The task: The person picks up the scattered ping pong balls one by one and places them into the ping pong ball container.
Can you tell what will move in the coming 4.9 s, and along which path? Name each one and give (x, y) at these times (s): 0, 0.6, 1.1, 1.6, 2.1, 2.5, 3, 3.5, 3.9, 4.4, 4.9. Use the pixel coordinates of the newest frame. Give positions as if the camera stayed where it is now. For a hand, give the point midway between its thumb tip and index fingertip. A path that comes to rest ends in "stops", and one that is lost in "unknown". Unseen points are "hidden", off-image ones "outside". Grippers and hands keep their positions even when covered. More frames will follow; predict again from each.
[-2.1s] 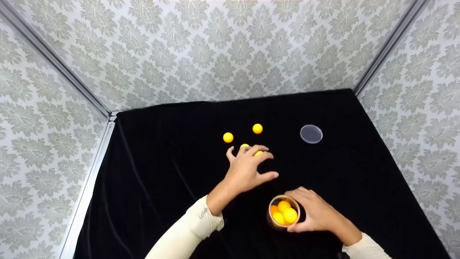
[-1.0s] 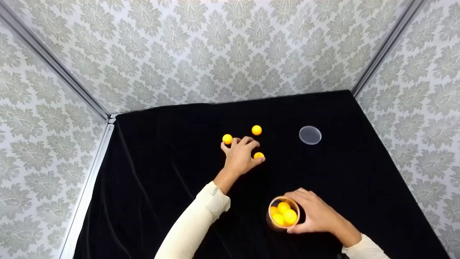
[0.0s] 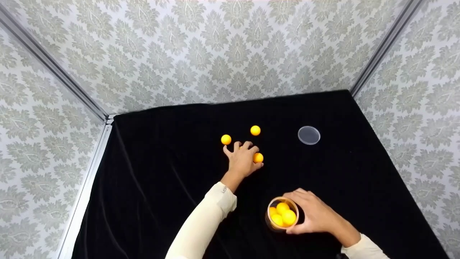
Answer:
orange ping pong ball: (258, 158) (258, 157) (262, 156) (269, 166) (281, 189) (283, 204) (283, 205) (275, 208) stops
left hand: (256, 155) (256, 155) (260, 155) (268, 166) (278, 189) (281, 203) (282, 204) (282, 204) (280, 201) (274, 176) (261, 155)

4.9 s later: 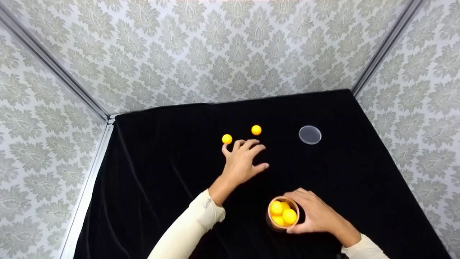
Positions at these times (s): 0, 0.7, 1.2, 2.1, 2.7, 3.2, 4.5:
orange ping pong ball: (244, 150) (244, 150) (244, 150) (244, 150) (245, 150) (247, 150) (290, 209)
left hand: (262, 155) (249, 145) (246, 148) (242, 148) (244, 147) (247, 148) (289, 206)

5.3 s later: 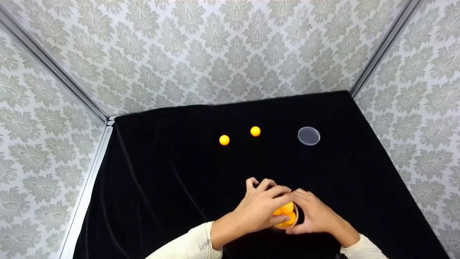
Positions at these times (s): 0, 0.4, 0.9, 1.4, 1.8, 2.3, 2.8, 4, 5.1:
orange ping pong ball: (255, 131) (255, 131) (255, 131) (255, 131) (255, 131) (255, 131) (256, 131) (259, 133) (280, 196)
left hand: (287, 206) (287, 203) (279, 175) (264, 145) (251, 135) (252, 128) (252, 129) (256, 131) (278, 196)

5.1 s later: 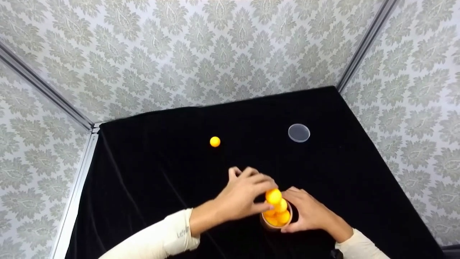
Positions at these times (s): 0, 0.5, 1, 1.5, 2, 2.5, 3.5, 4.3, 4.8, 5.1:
orange ping pong ball: (273, 196) (279, 218) (277, 218) (274, 217) stops
left hand: (271, 196) (276, 216) (275, 216) (273, 210) (267, 192) (239, 150) (214, 135) (215, 139) (214, 139) (221, 138)

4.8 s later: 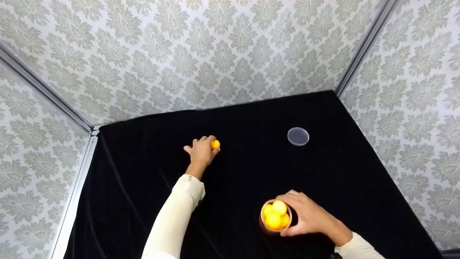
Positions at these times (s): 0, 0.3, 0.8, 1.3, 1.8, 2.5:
orange ping pong ball: (215, 145) (222, 143) (245, 151) (262, 176) (266, 195) (270, 206)
left hand: (214, 142) (220, 141) (244, 150) (261, 175) (266, 196) (272, 207)

